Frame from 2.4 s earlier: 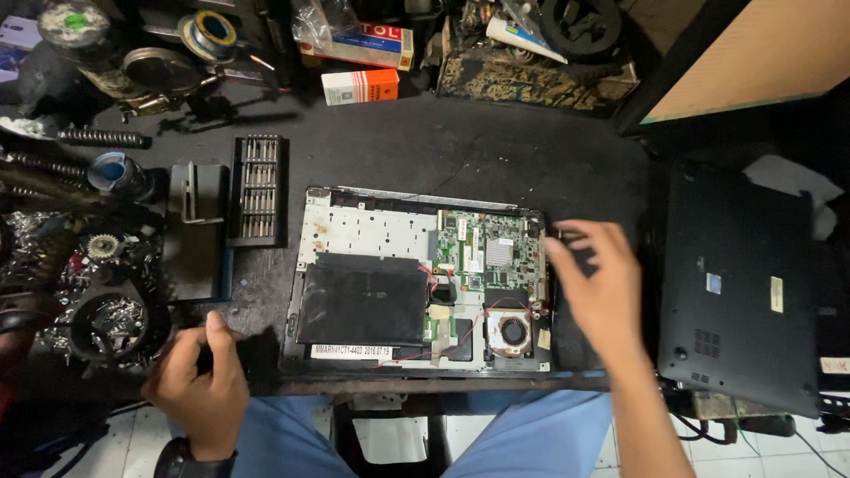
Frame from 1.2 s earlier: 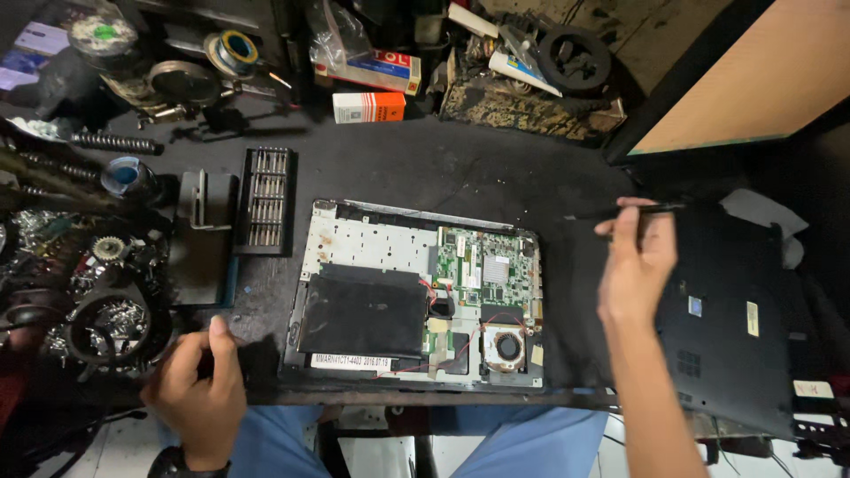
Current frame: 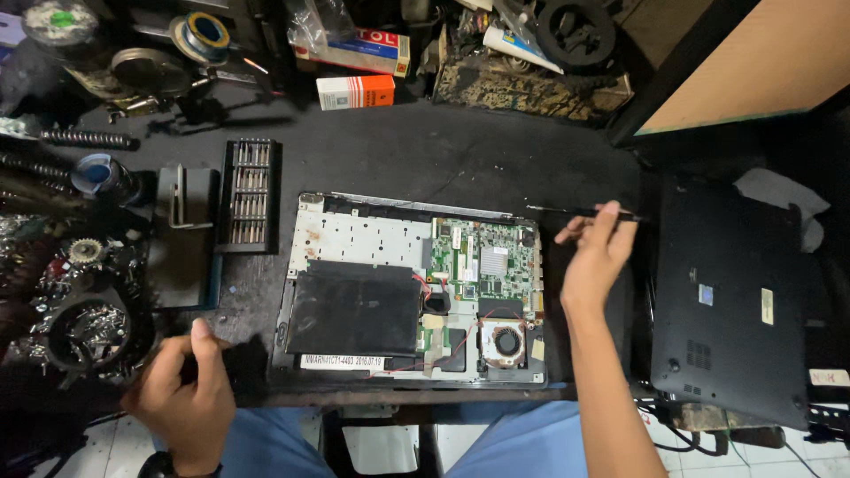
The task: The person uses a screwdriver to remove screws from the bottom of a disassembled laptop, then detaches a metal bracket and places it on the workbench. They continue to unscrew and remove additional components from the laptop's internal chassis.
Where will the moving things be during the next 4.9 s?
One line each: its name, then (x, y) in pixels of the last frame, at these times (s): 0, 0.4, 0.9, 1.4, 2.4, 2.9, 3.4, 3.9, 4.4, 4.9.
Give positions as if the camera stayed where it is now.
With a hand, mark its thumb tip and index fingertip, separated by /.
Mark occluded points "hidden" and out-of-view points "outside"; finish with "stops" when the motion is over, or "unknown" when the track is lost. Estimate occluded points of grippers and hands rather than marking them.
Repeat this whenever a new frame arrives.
black precision screwdriver: (590, 212) (587, 284) (581, 286) (579, 286) (575, 284) (570, 283) (572, 283) (577, 288) stops
left hand: (195, 323)/(216, 353) (196, 319)/(220, 347) (501, 283)/(514, 258) (500, 280)/(507, 263) stops
right hand: (612, 208)/(597, 212) (609, 280)/(593, 282) (609, 283)/(592, 279) (607, 281)/(589, 278) (600, 278)/(584, 276) (597, 277)/(583, 275) (597, 277)/(581, 275) (607, 282)/(590, 281) stops

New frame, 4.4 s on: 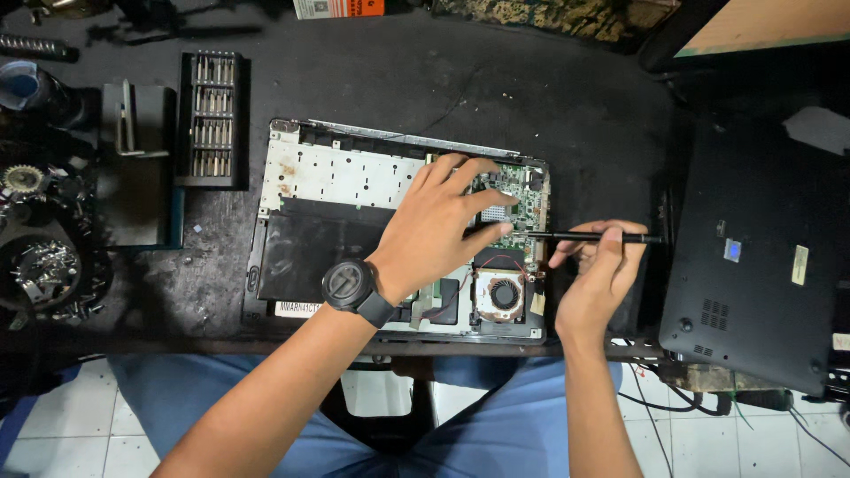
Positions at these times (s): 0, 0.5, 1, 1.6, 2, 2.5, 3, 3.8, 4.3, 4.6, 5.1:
left hand: (501, 229)/(503, 208) (499, 227)/(505, 207) (500, 226)/(507, 205) (507, 233)/(506, 226) (501, 226)/(507, 217) (496, 226)/(501, 217) stops

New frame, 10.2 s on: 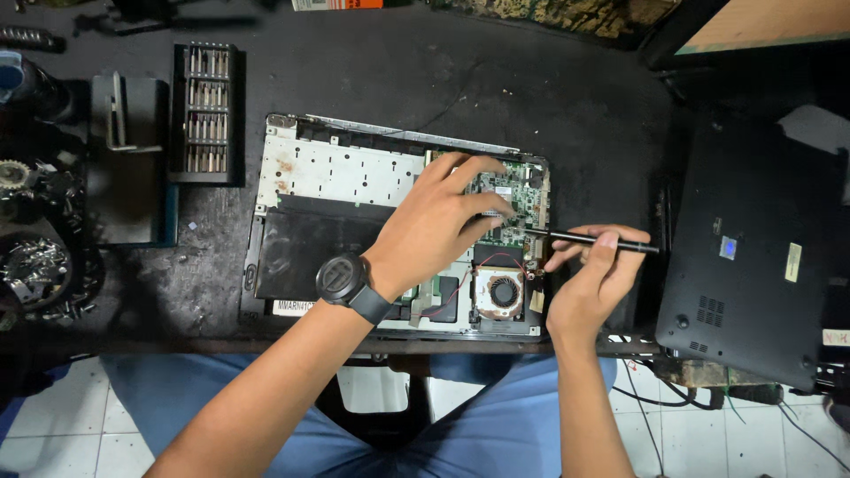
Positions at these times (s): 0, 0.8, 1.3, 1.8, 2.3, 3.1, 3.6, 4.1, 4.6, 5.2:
black precision screwdriver: (586, 239) (583, 243) (581, 243) (581, 243) (577, 244) (551, 205) (555, 226) (543, 202) (541, 216) (544, 210)
left hand: (492, 221)/(500, 213) (494, 224)/(502, 218) (494, 225)/(501, 218) (494, 226)/(501, 220) (494, 226)/(501, 219) (496, 226)/(496, 223) (506, 236)/(508, 219) (516, 218)/(517, 213) (550, 227)/(554, 210) (552, 235)/(546, 221)
right hand: (617, 235)/(596, 231) (614, 239)/(592, 236) (610, 237)/(587, 237) (609, 237)/(587, 236) (603, 238)/(586, 239) (519, 193)/(550, 209) (510, 203)/(550, 237) (526, 231)/(540, 174) (550, 207)/(578, 187) (558, 220)/(590, 203)

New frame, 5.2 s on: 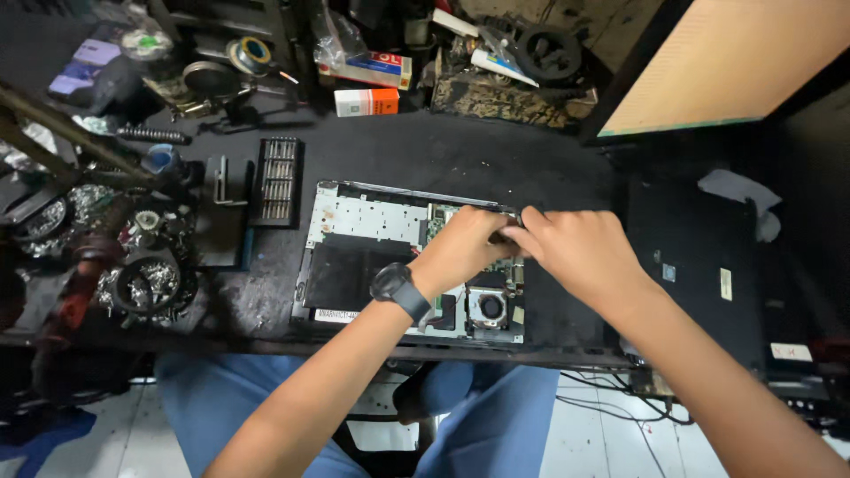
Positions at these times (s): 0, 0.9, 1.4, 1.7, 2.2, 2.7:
black precision screwdriver: (509, 232) (507, 245) (585, 189) (561, 198) (555, 197) (565, 197)
left hand: (517, 252)/(513, 244) (474, 247)/(476, 241) (473, 242)/(469, 221) (470, 246)/(469, 219) (473, 234)/(471, 211) (472, 219)/(475, 208)
right hand: (518, 238)/(540, 226) (509, 247)/(514, 239) (583, 189)/(581, 184) (580, 192)/(572, 194) (571, 192)/(568, 196) (586, 192)/(577, 197)

